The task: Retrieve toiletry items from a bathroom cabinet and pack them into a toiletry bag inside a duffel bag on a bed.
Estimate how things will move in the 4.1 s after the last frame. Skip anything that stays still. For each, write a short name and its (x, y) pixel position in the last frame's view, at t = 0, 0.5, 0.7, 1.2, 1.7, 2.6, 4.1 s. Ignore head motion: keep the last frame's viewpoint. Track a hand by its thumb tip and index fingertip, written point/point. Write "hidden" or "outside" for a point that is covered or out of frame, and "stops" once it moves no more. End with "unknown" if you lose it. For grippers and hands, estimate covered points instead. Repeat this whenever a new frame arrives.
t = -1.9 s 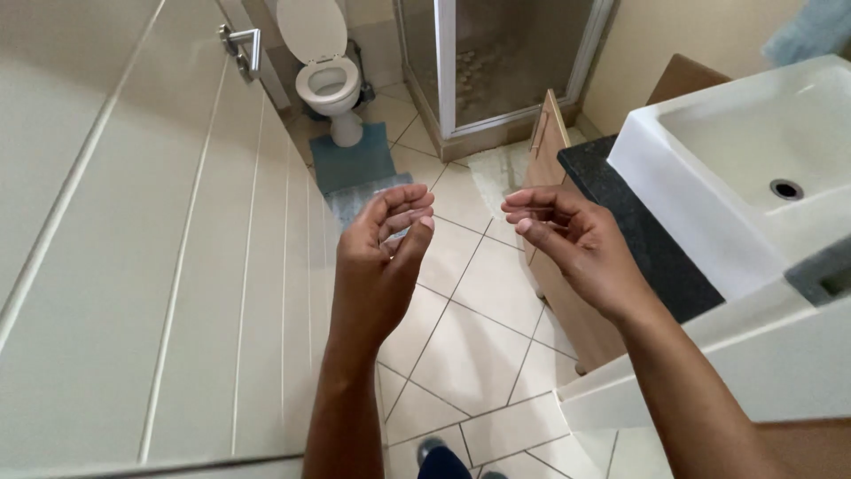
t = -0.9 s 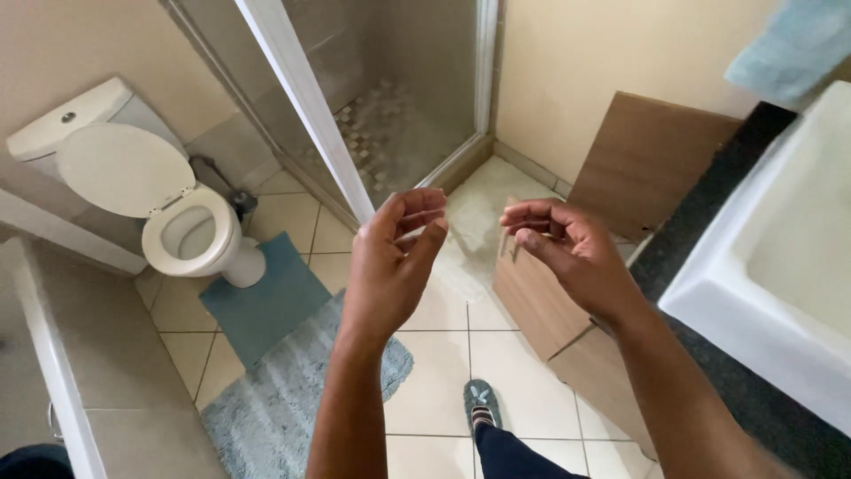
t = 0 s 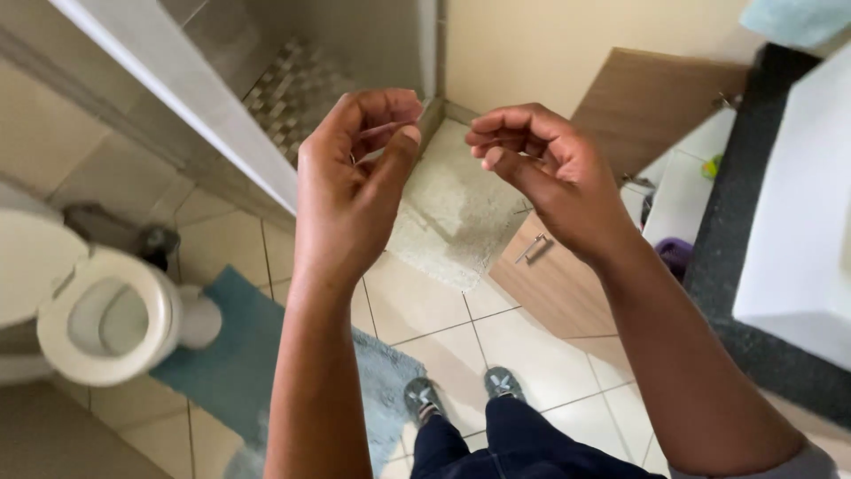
left hand: (408, 130)/(407, 106) (588, 69)/(596, 55) (618, 57)/(627, 45) (704, 14)/(710, 14) outside outside (696, 27)/(711, 34)
right hand: (487, 157)/(476, 132) (616, 149)/(615, 132) (633, 130)/(630, 118) (676, 79)/(676, 73) (647, 27)/(652, 28) (626, 28)/(632, 32) (643, 142)/(651, 146)

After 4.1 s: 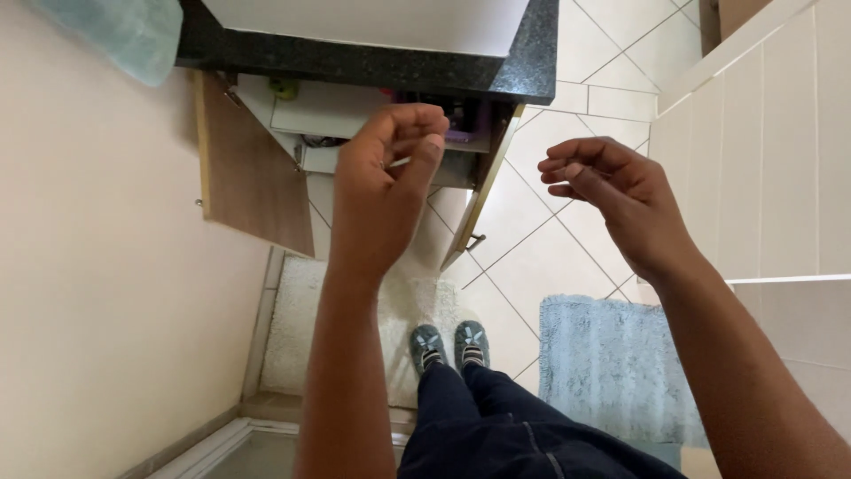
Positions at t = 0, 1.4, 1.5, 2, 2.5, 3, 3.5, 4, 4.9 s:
white cotton pad roll in clear plastic sleeve: hidden (373, 150) (373, 150) (373, 150) (373, 150) (373, 150) (368, 175) (360, 179) (240, 103)
left hand: (433, 135)/(436, 116) (300, 216)/(303, 208) (302, 219)/(304, 213) (325, 210)/(326, 205) (334, 189)/(334, 183) (352, 179)/(353, 174) (355, 191)/(355, 188) (343, 224)/(343, 219) (276, 165)/(273, 157)
right hand: (570, 165)/(551, 156) (326, 235)/(320, 228) (325, 232)/(319, 225) (336, 210)/(330, 207) (355, 180)/(356, 174) (373, 162)/(378, 148) (375, 191)/(382, 186) (376, 192)/(384, 187) (312, 181)/(326, 169)

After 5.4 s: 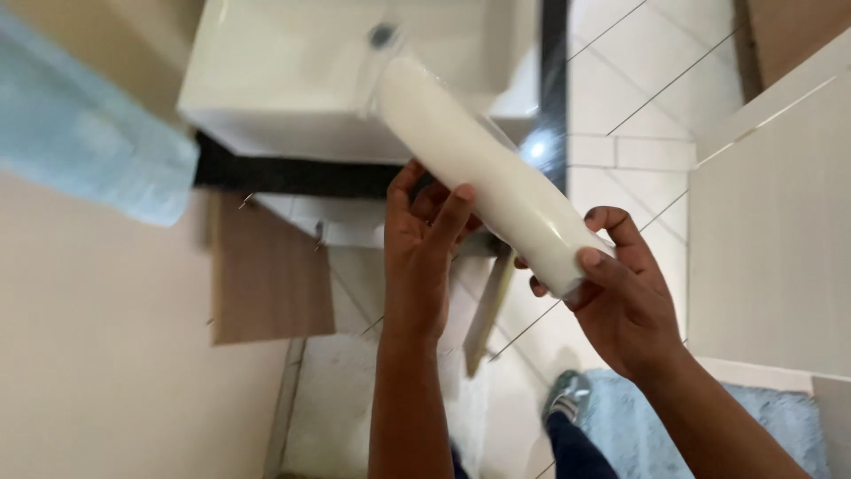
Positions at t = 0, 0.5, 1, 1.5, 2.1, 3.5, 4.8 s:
white cotton pad roll in clear plastic sleeve: (481, 173) outside outside outside outside outside outside
left hand: (462, 186)/(434, 151) outside outside outside outside outside outside
right hand: (589, 252)/(591, 228) outside outside outside outside outside outside

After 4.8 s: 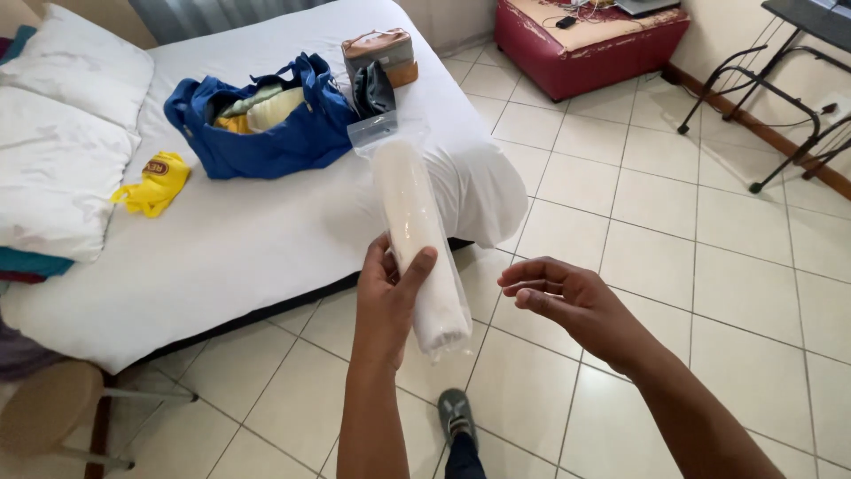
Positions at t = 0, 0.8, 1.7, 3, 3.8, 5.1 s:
white cotton pad roll in clear plastic sleeve: (419, 242) (362, 62) (343, 64) (371, 87) (379, 105) hidden
black toiletry pouch with teal zipper: (374, 90) (374, 90) (372, 79) (373, 86) (375, 89) (337, 10)
left hand: (430, 249)/(407, 230) (361, 45)/(350, 56) (345, 57)/(333, 62) (372, 83)/(367, 75) (391, 118)/(390, 107) (286, 35)/(274, 30)
right hand: (516, 293)/(504, 279) (427, 72)/(423, 82) (355, 91)/(374, 71) (393, 89)/(392, 67) (389, 82)/(385, 55) (306, 43)/(297, 41)

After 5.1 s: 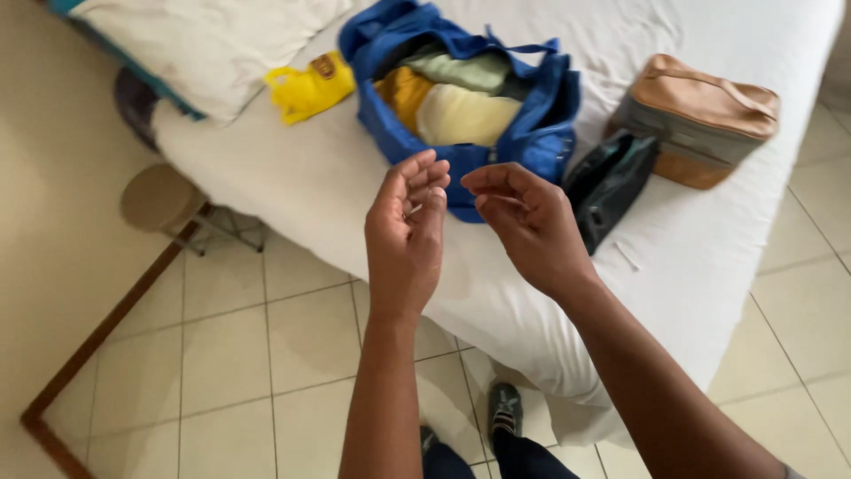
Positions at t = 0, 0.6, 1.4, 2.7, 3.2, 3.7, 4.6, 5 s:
left hand: (439, 190)/(435, 154) outside unknown
right hand: (482, 201)/(472, 183) outside unknown

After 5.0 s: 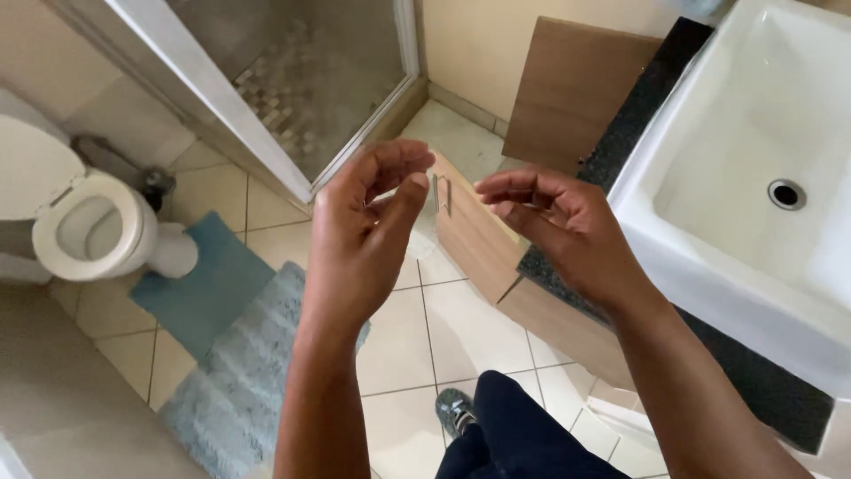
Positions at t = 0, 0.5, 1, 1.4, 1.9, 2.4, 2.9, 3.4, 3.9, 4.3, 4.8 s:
left hand: (419, 177)/(421, 151) outside outside outside outside (552, 0)/(559, 9) (550, 91)/(554, 97) (547, 151)/(550, 155) (546, 163)/(549, 167) (553, 172)/(558, 175) (556, 196)/(561, 201)
right hand: (501, 207)/(485, 189) (419, 8)/(414, 4) outside outside outside (528, 40)/(533, 43) (536, 106)/(541, 107) (533, 165)/(539, 162) (534, 172)/(540, 171) (543, 185)/(553, 183) (558, 248)/(568, 262)

